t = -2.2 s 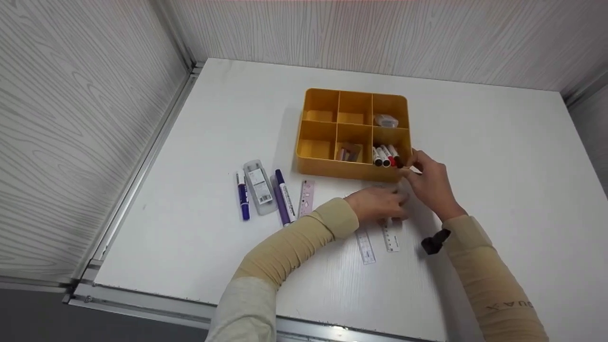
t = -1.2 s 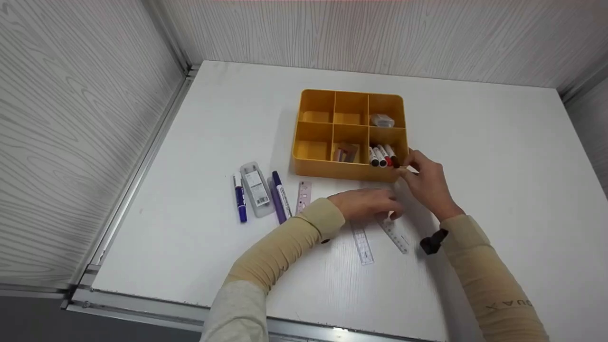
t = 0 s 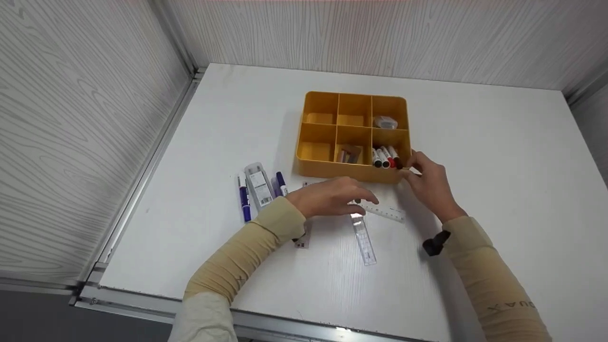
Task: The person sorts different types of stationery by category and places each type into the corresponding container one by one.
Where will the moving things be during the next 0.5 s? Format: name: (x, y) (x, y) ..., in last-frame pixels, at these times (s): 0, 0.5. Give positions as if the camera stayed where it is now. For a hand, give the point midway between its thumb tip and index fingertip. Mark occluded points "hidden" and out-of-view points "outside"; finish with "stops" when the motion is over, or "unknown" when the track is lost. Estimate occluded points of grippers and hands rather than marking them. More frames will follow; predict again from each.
clear ruler with black markings: (371, 209) (358, 172)
left hand: (368, 206) (348, 179)

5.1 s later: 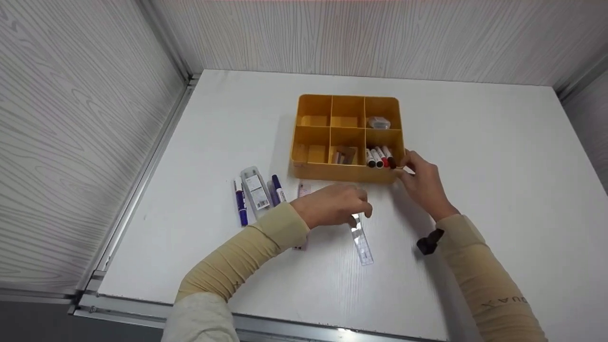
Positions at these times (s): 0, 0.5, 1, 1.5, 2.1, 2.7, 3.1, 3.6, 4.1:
shiny transparent ruler: (358, 232) (358, 231) (358, 233) (358, 234) (363, 230) (361, 215) (352, 195) (338, 162) (324, 146)
left hand: (358, 217) (356, 222) (356, 217) (355, 219) (356, 221) (350, 212) (340, 199) (326, 170) (319, 158)

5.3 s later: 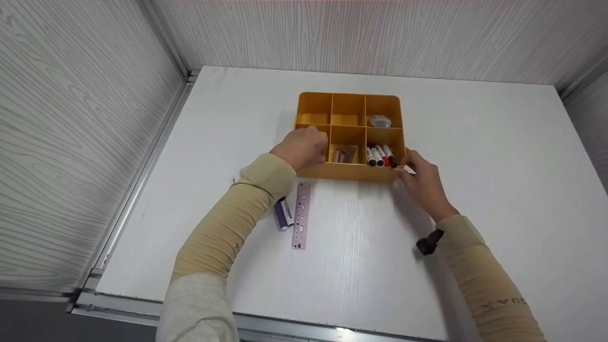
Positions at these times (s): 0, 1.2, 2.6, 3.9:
left hand: (312, 150) (315, 145) (310, 139) (305, 196)

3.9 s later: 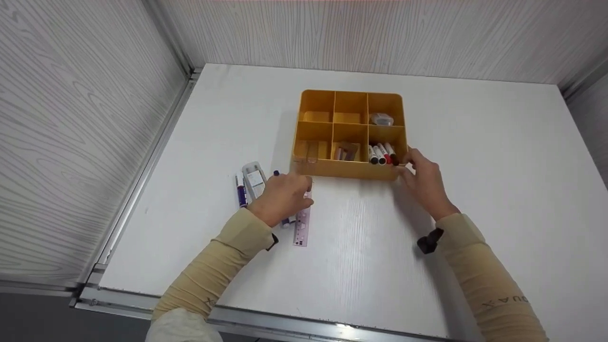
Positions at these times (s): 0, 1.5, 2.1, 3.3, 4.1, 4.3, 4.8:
pink patterned ruler: (303, 217) (310, 211) (314, 215) (315, 170) (305, 162) (308, 163) hidden
left hand: (307, 193) (306, 204) (309, 212) (317, 165) (313, 148) (316, 148) (320, 145)

